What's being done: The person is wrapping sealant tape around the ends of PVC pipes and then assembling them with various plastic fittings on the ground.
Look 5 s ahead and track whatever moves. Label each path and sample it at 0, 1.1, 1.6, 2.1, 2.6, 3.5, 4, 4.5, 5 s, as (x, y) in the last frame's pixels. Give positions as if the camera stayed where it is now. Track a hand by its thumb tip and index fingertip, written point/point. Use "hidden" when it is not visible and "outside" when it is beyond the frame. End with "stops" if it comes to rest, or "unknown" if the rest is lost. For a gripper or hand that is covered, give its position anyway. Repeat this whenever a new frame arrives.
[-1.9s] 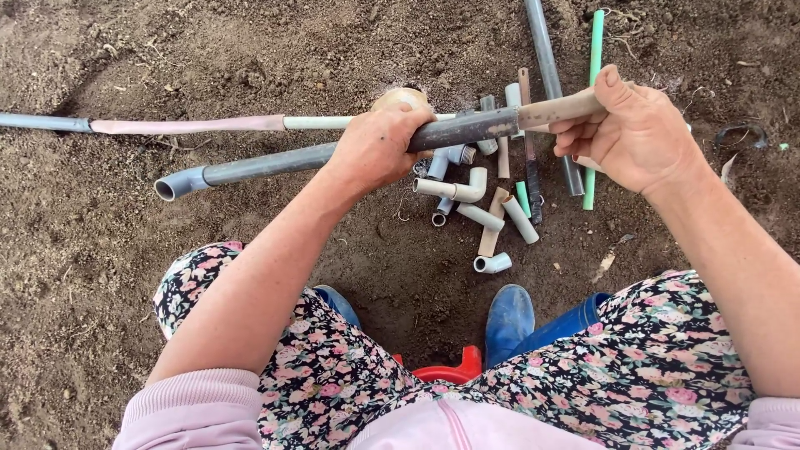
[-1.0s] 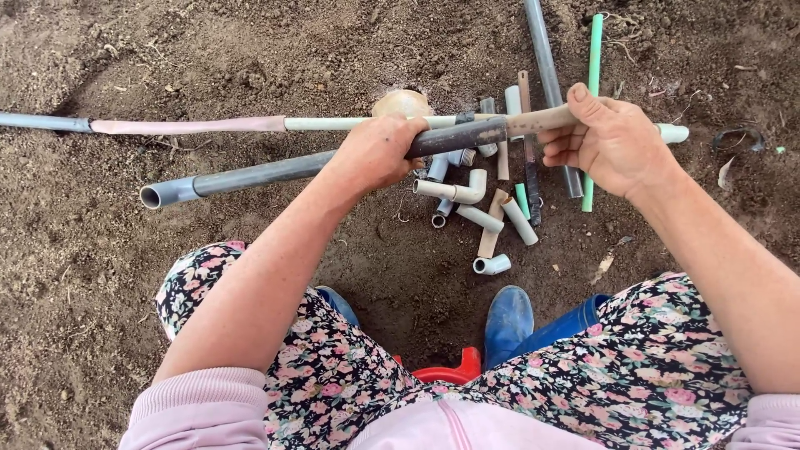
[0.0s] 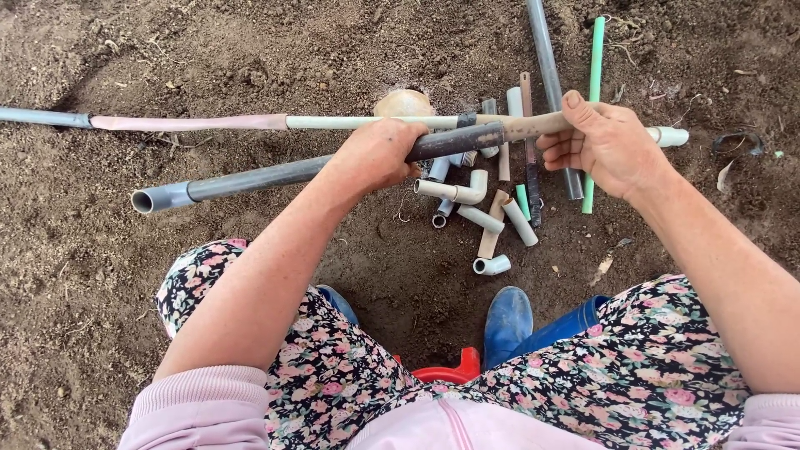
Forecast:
tan flexible tube: (542, 125) (536, 131) (535, 132) (535, 131) (535, 132) (535, 139) (533, 144) (529, 151) (527, 152)
left hand: (411, 173)/(419, 156) (409, 173)/(414, 161) (407, 175)/(413, 161) (408, 176)/(414, 162) (408, 176)/(418, 159) (414, 188)/(418, 158) stops
right hand: (567, 97)/(543, 125) (557, 105)/(536, 130) (555, 111)/(539, 129) (559, 109)/(541, 125) (553, 124)/(549, 117) (560, 99)/(563, 138) (548, 109)/(550, 139) (544, 118)/(548, 147) (540, 118)/(545, 154)

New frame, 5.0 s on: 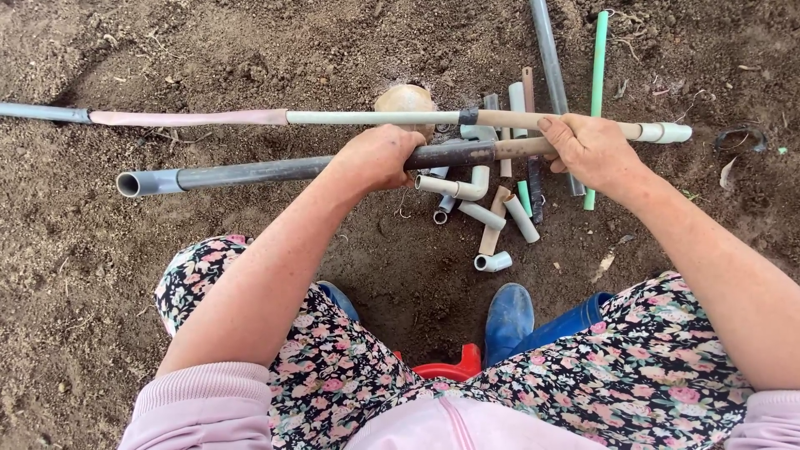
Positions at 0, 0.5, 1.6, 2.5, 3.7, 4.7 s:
dark gray PVC pipe with elbow: (306, 167) (302, 169) (293, 175) (306, 180) (308, 138) (297, 147)
tan flexible tube: (529, 146) (528, 158) (524, 166) (534, 173) (526, 176) (519, 158)
left hand: (409, 186)/(415, 155) (407, 193)/(414, 160) (410, 202)/(414, 165) (411, 208)/(411, 181) (407, 173)/(409, 151) (396, 174)/(396, 151)
right hand: (542, 111)/(547, 148) (531, 119)/(536, 150) (529, 138)/(535, 151) (540, 142)/(546, 154) (505, 196)/(539, 189) (516, 166)/(526, 153)

